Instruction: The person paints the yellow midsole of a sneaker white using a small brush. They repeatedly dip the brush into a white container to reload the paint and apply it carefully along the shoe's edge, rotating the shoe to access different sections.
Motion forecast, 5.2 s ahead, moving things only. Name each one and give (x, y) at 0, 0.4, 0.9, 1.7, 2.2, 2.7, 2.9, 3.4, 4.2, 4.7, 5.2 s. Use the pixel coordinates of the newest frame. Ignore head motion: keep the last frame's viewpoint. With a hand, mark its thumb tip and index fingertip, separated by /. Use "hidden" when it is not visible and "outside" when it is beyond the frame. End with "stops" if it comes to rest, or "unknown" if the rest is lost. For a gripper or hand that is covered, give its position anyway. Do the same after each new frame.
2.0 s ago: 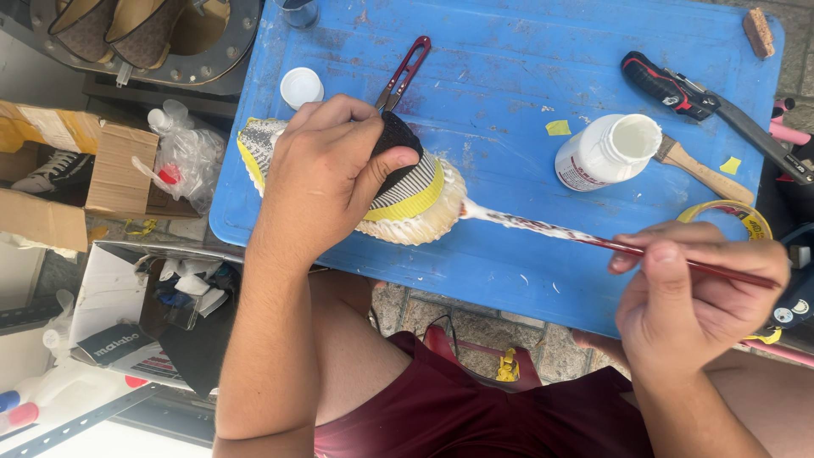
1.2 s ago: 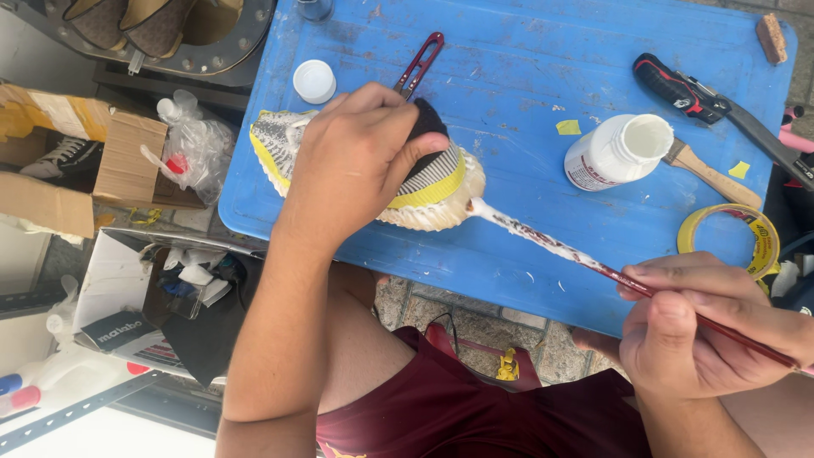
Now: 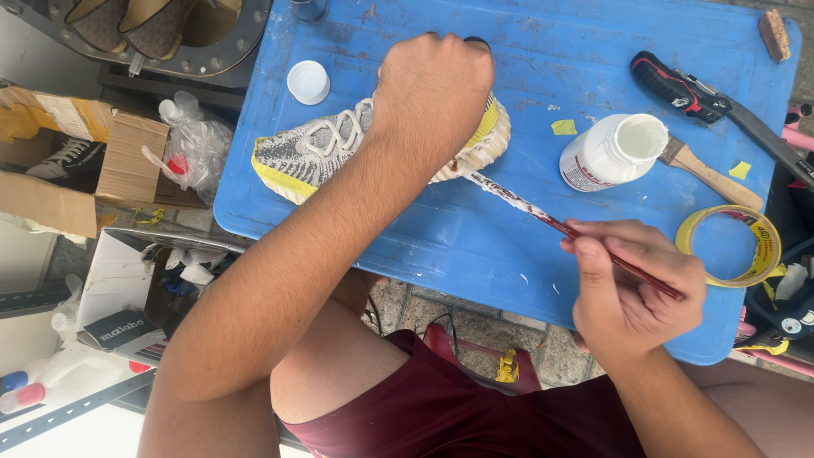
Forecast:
white and black knit sneaker with yellow tape: (369, 146) (370, 145) (403, 161) (391, 167) (383, 170) (343, 193) (354, 182) (351, 179) (393, 188) (393, 192) (385, 192)
thin red-handled paintbrush: (568, 232) (572, 233) (650, 288) (679, 272) (696, 258) (777, 221) (766, 220) (711, 232) (703, 124) (682, 128) outside
left hand: (462, 81)/(457, 79) (463, 79)/(459, 77) (496, 95)/(456, 86) (387, 167)/(395, 130) (389, 130)/(347, 107) (286, 134)/(259, 122) (290, 129)/(270, 112) (290, 134)/(273, 126) (347, 144)/(309, 159) stops
right hand: (582, 243)/(623, 244) (584, 239)/(626, 243) (688, 303)/(719, 294) (762, 286)/(743, 287) (798, 284)/(760, 288) outside/(808, 262) outside/(793, 259) (797, 269)/(759, 262) (703, 116)/(752, 112) (686, 119)/(717, 118) outside

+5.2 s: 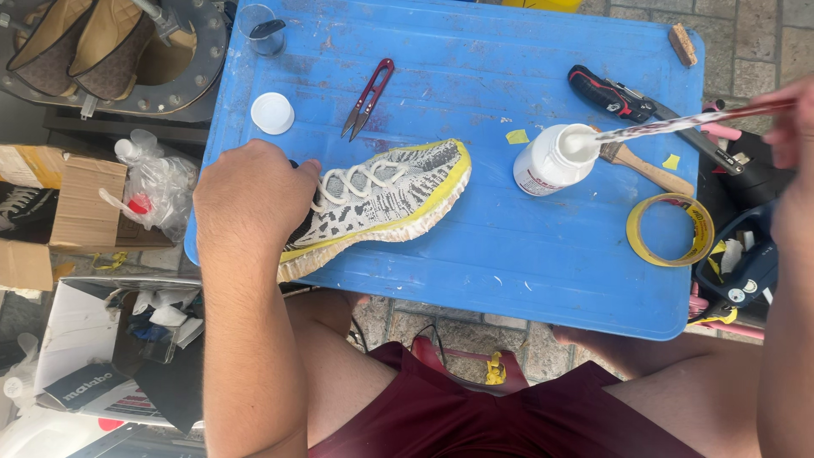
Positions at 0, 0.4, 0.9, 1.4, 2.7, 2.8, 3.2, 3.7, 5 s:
thin red-handled paintbrush: (719, 116) (672, 193) (579, 244) (570, 248) (535, 278) (532, 280) (565, 255) (555, 261) (584, 233)
right hand: (809, 113)/(767, 128) (741, 218)/(737, 220) (621, 263)/(651, 261) (610, 270)/(645, 265) (570, 302)/(596, 295) (569, 303)/(595, 294) (602, 275)/(630, 275) (590, 287)/(617, 285) (621, 256)/(647, 256)

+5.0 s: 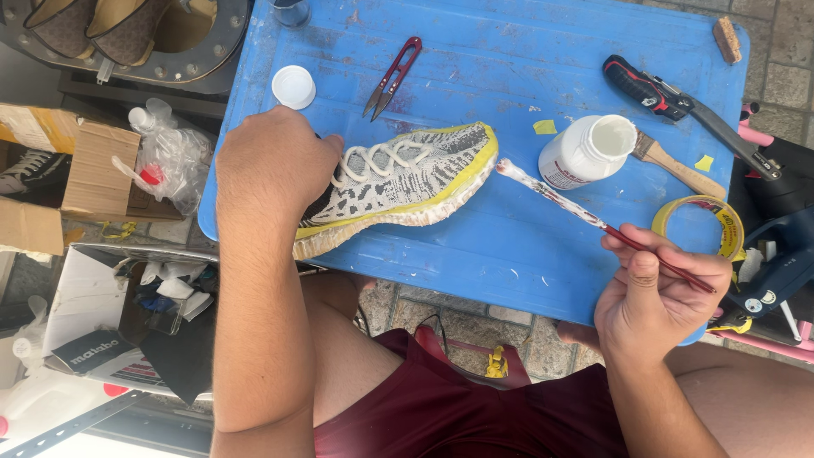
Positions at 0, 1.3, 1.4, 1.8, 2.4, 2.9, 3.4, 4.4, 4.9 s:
white and black knit sneaker with yellow tape: (379, 187) (318, 191) (320, 189) (345, 185) (360, 176) (370, 178) (378, 182) (399, 125) (433, 132)
thin red-handled paintbrush: (605, 228) (581, 206) (591, 208) (620, 233) (729, 214) (692, 150) (649, 119) (741, 120) (621, 208)
left hand: (334, 142)/(297, 152) (278, 148)/(264, 163) (277, 147)/(259, 163) (298, 143)/(258, 155) (316, 143)/(276, 166) (333, 151)/(301, 182) (354, 202)/(308, 193) (343, 129)/(330, 144) (373, 138)/(361, 154)
right hand: (643, 253)/(670, 254) (634, 231)/(639, 230) (647, 232)/(647, 233) (673, 260)/(673, 261) (803, 254)/(762, 235) (696, 148)/(720, 151) (673, 120)/(696, 114) (793, 126)/(779, 133) (684, 217)/(702, 220)

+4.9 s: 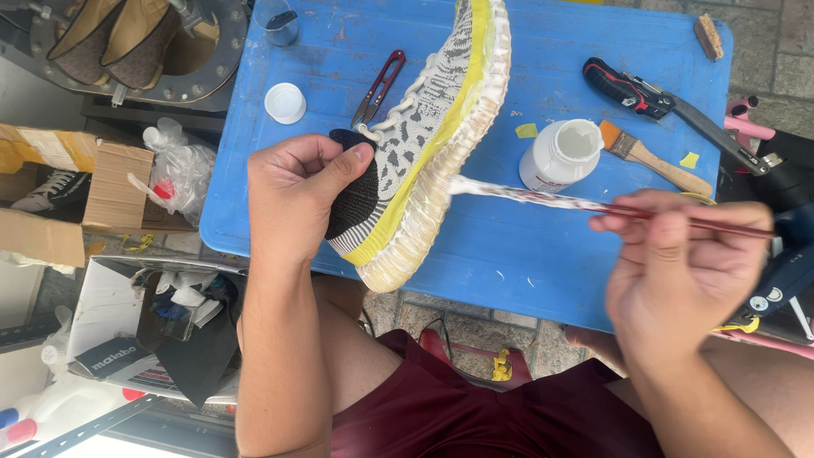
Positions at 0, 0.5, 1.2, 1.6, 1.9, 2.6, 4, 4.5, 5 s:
white and black knit sneaker with yellow tape: (422, 142) (421, 148) (423, 151) (426, 157) (431, 153) (428, 147) (421, 144) (421, 132) (382, 135)
thin red-handled paintbrush: (610, 210) (548, 279) (550, 268) (588, 257) (582, 253) (581, 237) (580, 261) (586, 274) (763, 190)
left hand: (365, 150)/(355, 166) (367, 157)/(358, 168) (367, 157)/(359, 166) (371, 162)/(365, 172) (376, 158)/(369, 169) (377, 148)/(370, 162) (371, 147)/(364, 157) (371, 143)/(362, 154) (326, 154)/(315, 171)
right hand: (672, 217)/(693, 219) (581, 310)/(617, 290) (582, 303)/(614, 285) (636, 278)/(675, 259) (630, 277)/(670, 259) (619, 247)/(657, 239) (625, 270)/(667, 265) (620, 283)/(660, 277) outside/(812, 222)

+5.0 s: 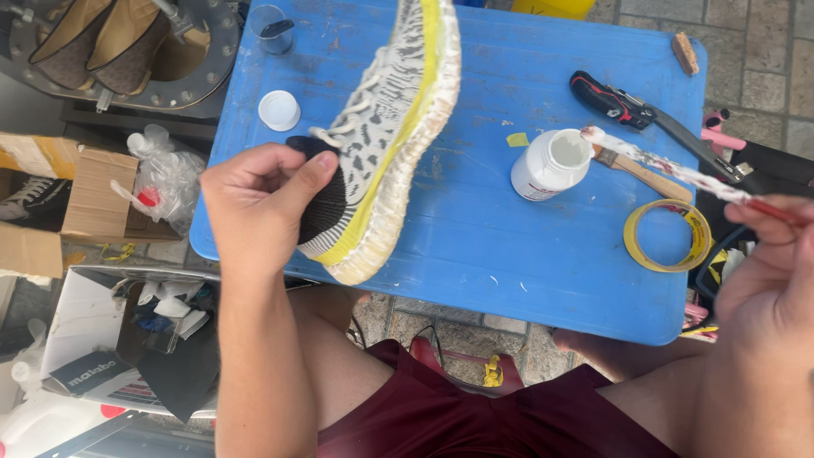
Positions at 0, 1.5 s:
white and black knit sneaker with yellow tape: (382, 140) (347, 136)
thin red-handled paintbrush: (738, 197) (560, 281)
white plastic paint jar: (551, 165) (528, 212)
left hand: (326, 158)/(314, 175) (291, 170)/(271, 186)
right hand: (810, 237)/(782, 228) (510, 236)/(551, 182)

